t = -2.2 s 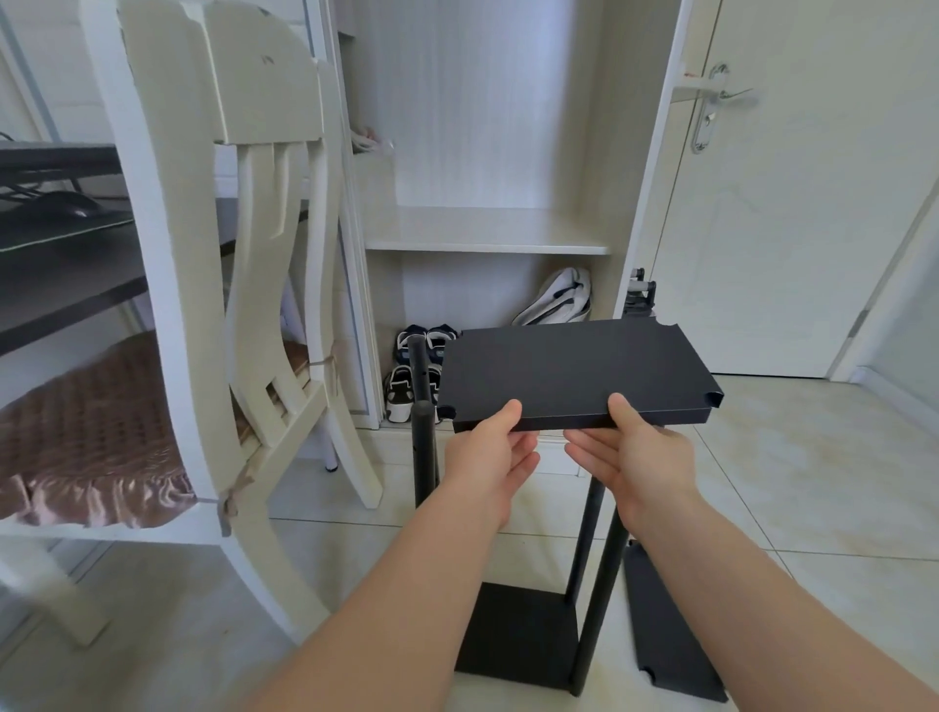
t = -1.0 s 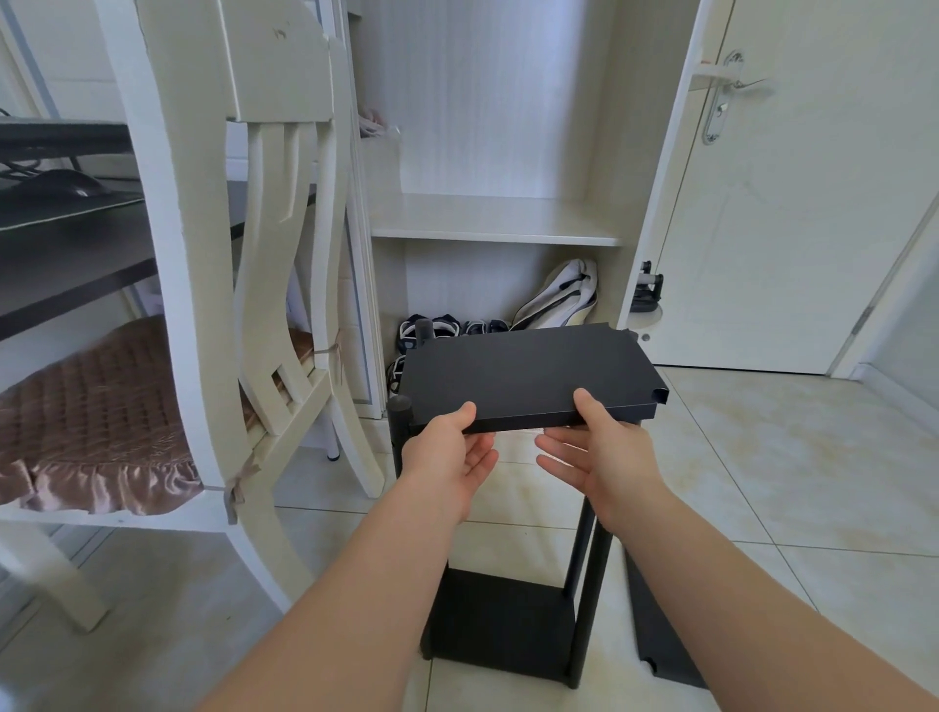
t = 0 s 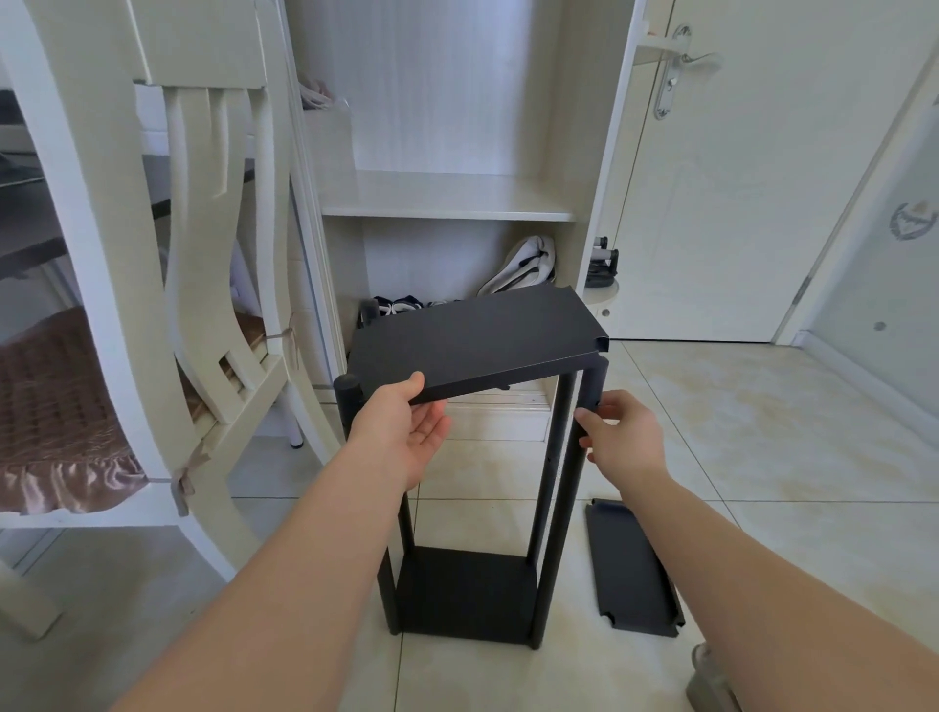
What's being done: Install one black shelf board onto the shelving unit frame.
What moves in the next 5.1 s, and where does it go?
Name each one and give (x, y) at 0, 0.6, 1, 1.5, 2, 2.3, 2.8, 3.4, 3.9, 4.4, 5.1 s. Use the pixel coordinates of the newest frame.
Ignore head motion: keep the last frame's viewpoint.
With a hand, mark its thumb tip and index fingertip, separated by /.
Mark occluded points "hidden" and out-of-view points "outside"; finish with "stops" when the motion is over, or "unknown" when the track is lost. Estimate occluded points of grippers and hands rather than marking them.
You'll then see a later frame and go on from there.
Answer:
black shelf board: (472, 342) (475, 372) (482, 381) (483, 378) (480, 383) (482, 391) (475, 438) (470, 505) (474, 504) (479, 495) (482, 447)
black four-pole shelving frame: (469, 506) (476, 508) (475, 512) (480, 513) (465, 522) (465, 522) (465, 522) (465, 522) (458, 537) (463, 519) (473, 452)
left hand: (427, 380)/(430, 392) (424, 402)/(419, 411) (429, 403)/(425, 412) (435, 404)/(428, 412) (436, 414)/(428, 421) (438, 423)/(429, 428) (434, 469)/(422, 482) (427, 542)/(417, 560) (407, 509)/(369, 513) (398, 504)/(389, 501) (445, 417)/(431, 391)
right hand: (582, 407)/(585, 404) (609, 413)/(611, 408) (608, 418)/(610, 414) (608, 432)/(611, 427) (565, 442)/(568, 481) (538, 411)/(536, 427) (517, 474)/(515, 484) (512, 536)/(512, 543) (514, 535)/(515, 541) (516, 526)/(515, 533) (557, 399)/(547, 379)

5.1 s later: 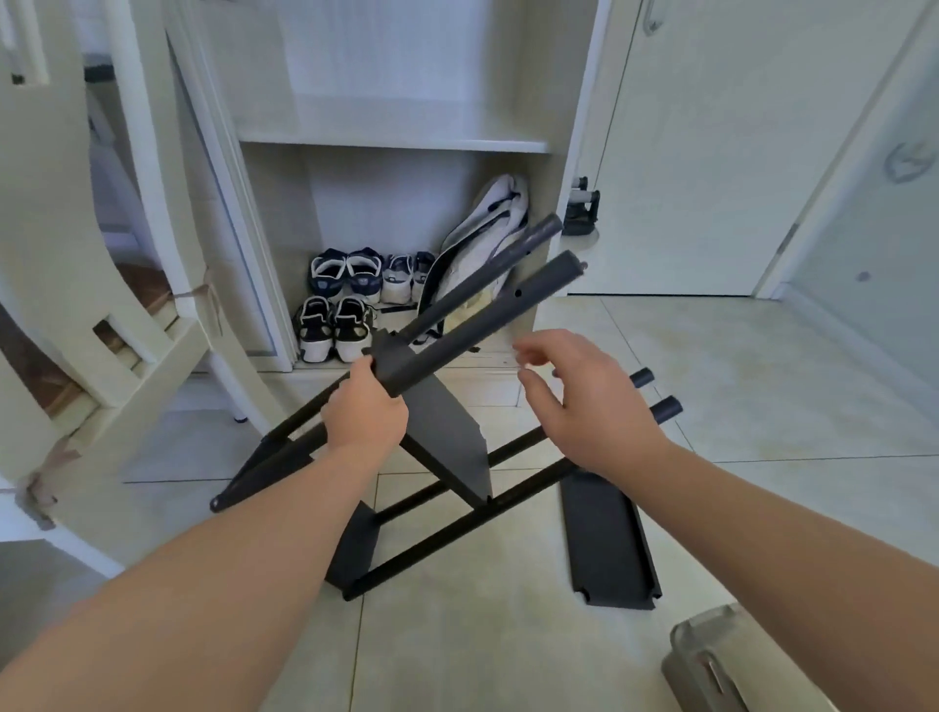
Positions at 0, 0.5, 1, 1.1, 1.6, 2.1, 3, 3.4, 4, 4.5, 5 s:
black shelf board: (437, 426) (477, 466) (464, 467) (458, 463) (405, 461) (484, 481) (499, 484) (478, 493) stops
black four-pole shelving frame: (418, 440) (458, 453) (437, 468) (425, 466) (363, 467) (440, 481) (452, 489) (435, 496) (427, 503) (430, 499) (435, 503)
left hand: (390, 391)/(374, 359) (475, 432)/(457, 387) (495, 459)/(463, 394) (490, 456)/(454, 395) (432, 476)/(397, 412) (523, 500)/(480, 434) (542, 513)/(496, 471) (485, 473)/(468, 488) (475, 480)/(464, 495) (478, 472)/(462, 491) (475, 461)/(462, 459)
right hand: (524, 371)/(512, 345) (580, 417)/(576, 404) (575, 441)/(571, 435) (561, 441)/(556, 436) (500, 461)/(495, 457) (592, 502)/(589, 502) (614, 502)/(609, 504) (578, 513)/(572, 508) (568, 519)/(563, 517) (559, 505)/(560, 512) (504, 503)/(506, 500)

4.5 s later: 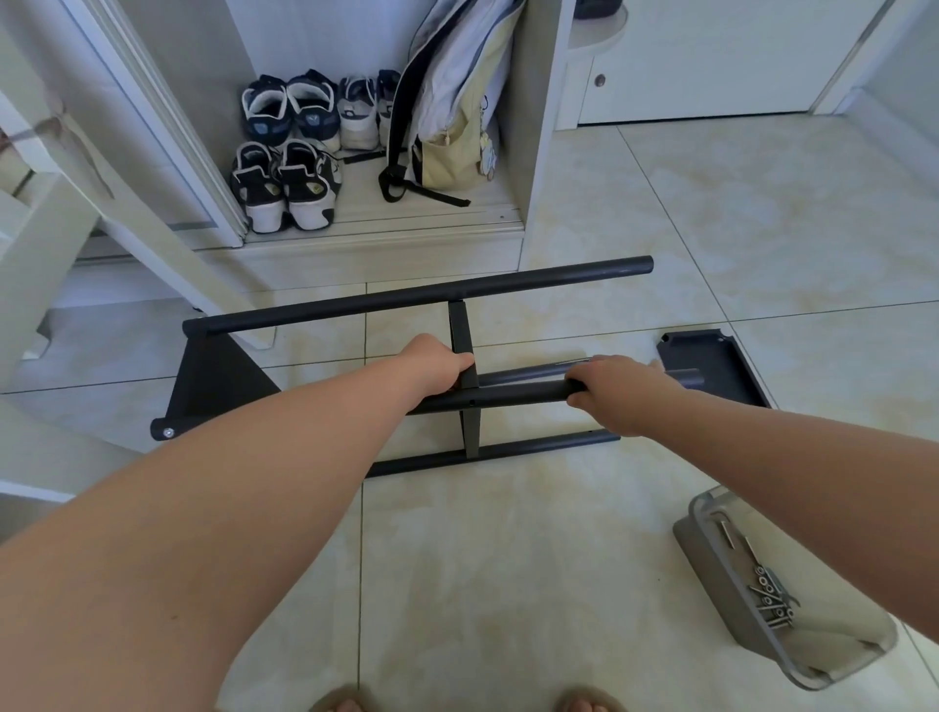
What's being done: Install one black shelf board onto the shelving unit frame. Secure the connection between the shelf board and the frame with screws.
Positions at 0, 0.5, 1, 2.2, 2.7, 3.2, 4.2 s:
black four-pole shelving frame: (423, 382) (432, 385) (423, 390) (409, 362) stops
translucent plastic hardware box: (785, 590) (785, 590) (785, 590) (785, 590) (795, 578) (801, 569) (763, 599)
left hand: (470, 355)/(453, 377) (467, 341)/(450, 339) (436, 288)/(447, 286) (735, 520)/(719, 476) (705, 507)/(706, 509) (703, 532)/(708, 530) (484, 430)/(492, 425)
right hand: (572, 387)/(572, 394) (504, 389)/(507, 384) (502, 382)/(502, 380) (812, 537)/(801, 512) (744, 548)/(737, 536) (727, 543)/(719, 531) (584, 417)/(575, 418)

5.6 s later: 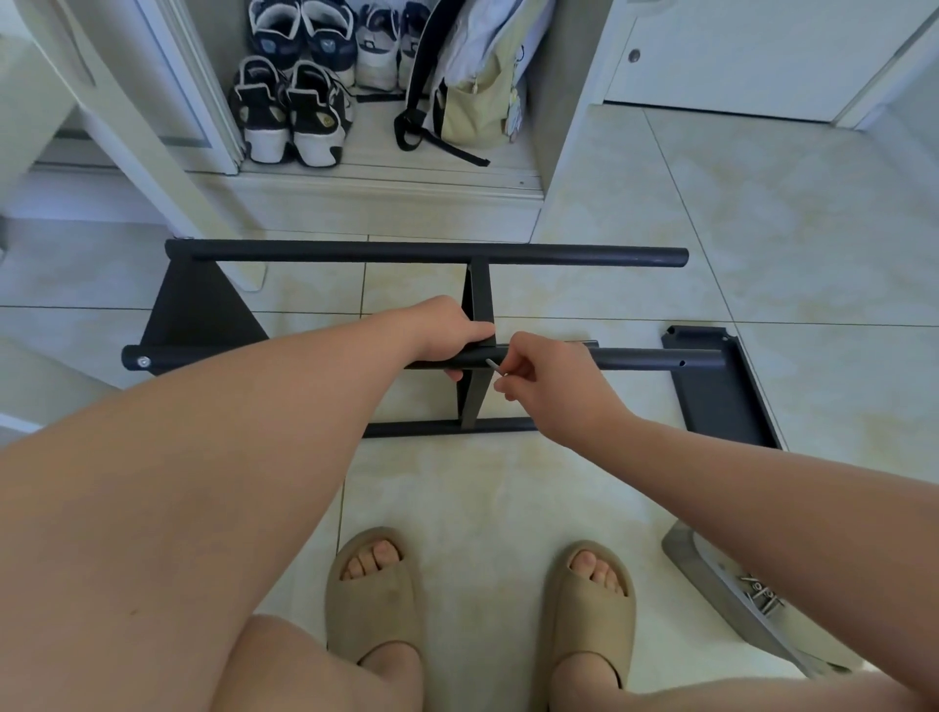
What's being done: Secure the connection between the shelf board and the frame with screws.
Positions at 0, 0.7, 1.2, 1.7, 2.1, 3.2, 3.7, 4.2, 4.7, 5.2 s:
black four-pole shelving frame: (428, 345) (432, 352) (434, 350) (435, 353) (431, 349) (360, 334) stops
translucent plastic hardware box: (756, 602) (756, 602) (756, 602) (756, 602) (756, 602) (756, 602) (772, 579) (753, 592) stops
small silver nut: (708, 537) (708, 537) (708, 537) (708, 537) (708, 537) (708, 537) hidden hidden hidden (435, 341)
left hand: (486, 325)/(472, 359) (480, 330)/(470, 360) (488, 330)/(475, 363) (485, 328)/(474, 359) (485, 319)/(472, 334) (705, 506)/(687, 488) (694, 527)/(692, 516) (687, 513)/(677, 508) (616, 379)/(617, 415) (450, 305)/(474, 323)
right hand: (501, 379)/(508, 379) (488, 370)/(499, 373) (487, 365)/(491, 370) (486, 357)/(506, 351) (487, 360)/(507, 339) (752, 553)/(734, 528) (680, 547)/(669, 534) (718, 537)/(715, 540) (699, 390)/(695, 399) (514, 308)/(500, 302)

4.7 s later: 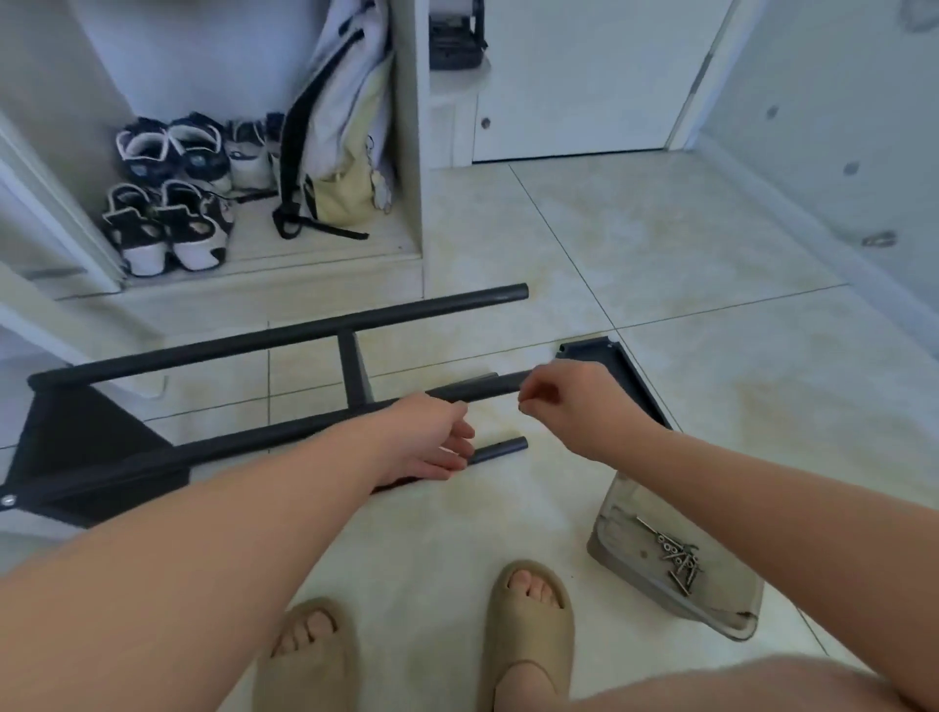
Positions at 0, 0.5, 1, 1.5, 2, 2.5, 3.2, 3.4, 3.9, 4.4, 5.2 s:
black shelf board: (357, 382) (357, 382) (365, 399) (374, 406) (408, 430) stops
black four-pole shelving frame: (279, 423) (279, 423) (296, 418) (306, 426) (345, 448) stops
left hand: (461, 408)/(471, 440) (297, 378)/(320, 389) (324, 370)/(318, 396) (368, 389)/(332, 410) (401, 419)/(385, 448) (393, 422)/(388, 450) (366, 441)/(384, 433) (381, 432)/(384, 434) (381, 445)/(396, 444) (386, 445)/(401, 445) (395, 447)/(408, 454)
right hand: (526, 402)/(522, 411) (348, 369)/(337, 367) (352, 413)/(380, 406) (364, 428)/(411, 431) (403, 463)/(446, 458) (396, 459)/(388, 381) stops

